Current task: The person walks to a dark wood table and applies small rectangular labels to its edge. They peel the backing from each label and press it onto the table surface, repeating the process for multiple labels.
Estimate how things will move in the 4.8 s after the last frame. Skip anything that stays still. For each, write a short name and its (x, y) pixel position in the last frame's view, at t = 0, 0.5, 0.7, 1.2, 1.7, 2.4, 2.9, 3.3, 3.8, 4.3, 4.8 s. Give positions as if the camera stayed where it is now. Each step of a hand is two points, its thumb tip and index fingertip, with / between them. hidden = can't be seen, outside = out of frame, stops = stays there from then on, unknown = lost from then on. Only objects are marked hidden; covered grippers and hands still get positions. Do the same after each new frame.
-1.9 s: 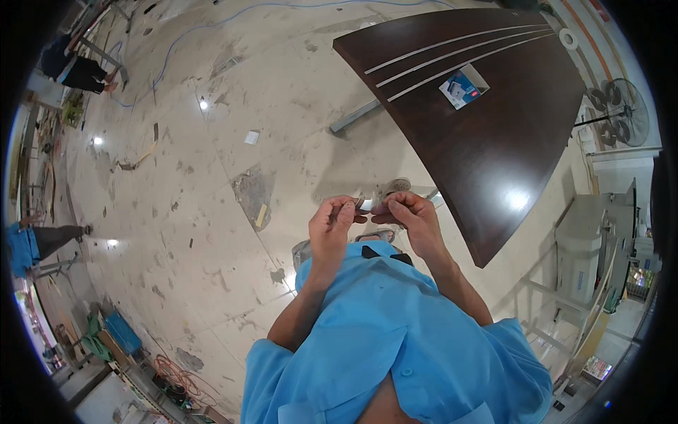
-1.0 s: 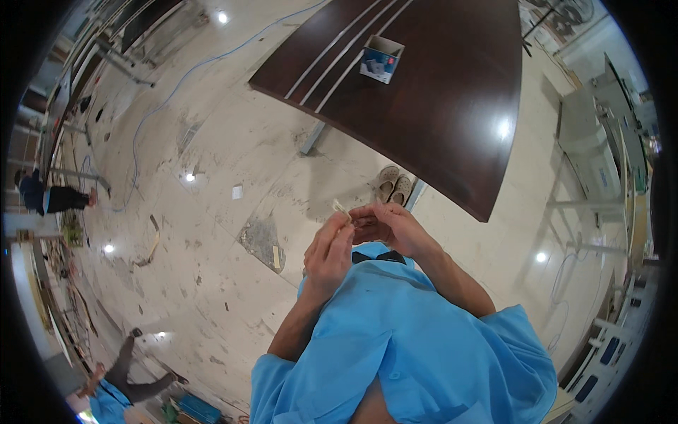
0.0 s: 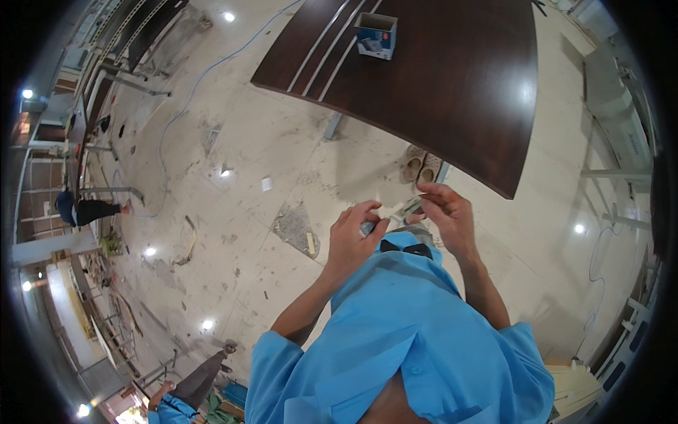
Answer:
small gold rectangular label: (408, 208) (420, 210) (438, 200) (483, 179) (482, 180) (484, 173) (489, 180) (490, 182) stops
left hand: (384, 224)/(376, 208) (418, 214)/(419, 201) (433, 197)/(433, 191) (478, 171)/(474, 169) (474, 176)/(470, 176) (477, 169)/(471, 168) (482, 176)/(477, 174) (485, 177)/(479, 174) stops
right hand: (423, 204)/(418, 187) (431, 210)/(423, 181) (443, 205)/(442, 173) (498, 194)/(491, 196) (495, 190)/(491, 194) (496, 183)/(494, 188) (499, 190)/(498, 194) (501, 192)/(499, 197) stops

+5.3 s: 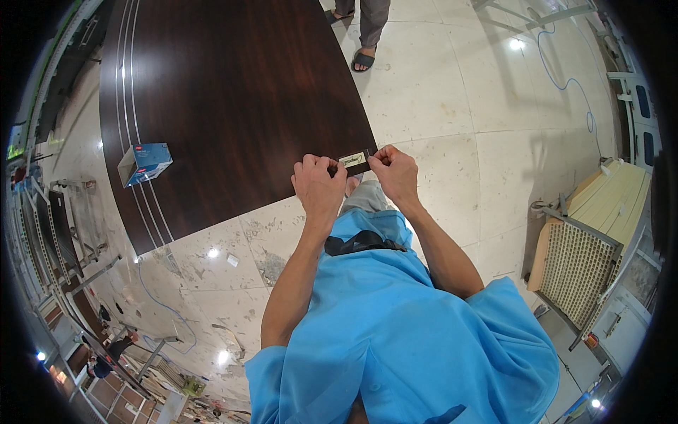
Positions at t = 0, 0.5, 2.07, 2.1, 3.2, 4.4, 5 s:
left hand: (340, 166)/(334, 169) (341, 167)/(334, 168) (364, 188)/(362, 158) (363, 188)/(362, 158) (352, 185)/(358, 157) (357, 197)/(357, 161) (358, 190)/(362, 158)

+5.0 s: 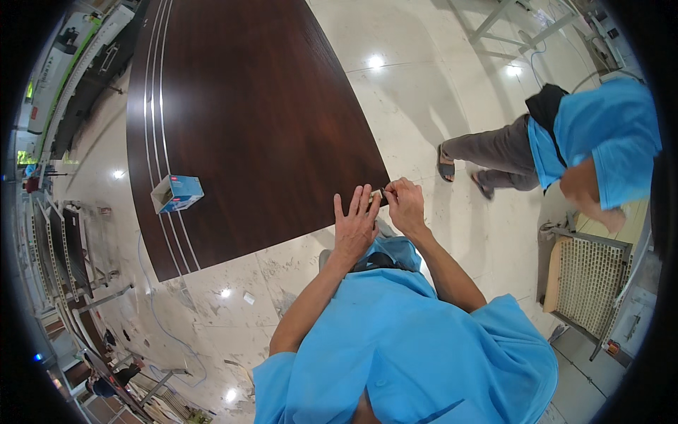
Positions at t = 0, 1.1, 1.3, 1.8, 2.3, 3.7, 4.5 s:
left hand: (375, 224)/(378, 195) (369, 223)/(372, 199) (364, 225)/(367, 202) (339, 208)/(337, 191) (381, 190)/(353, 167) (384, 205)/(382, 208) (384, 204)/(383, 208)
right hand: (387, 192)/(390, 191) (385, 198)/(388, 194) (384, 196)/(387, 193) (346, 242)/(350, 239) (406, 256)/(407, 253) (389, 194)/(386, 187) (388, 193)/(386, 185)

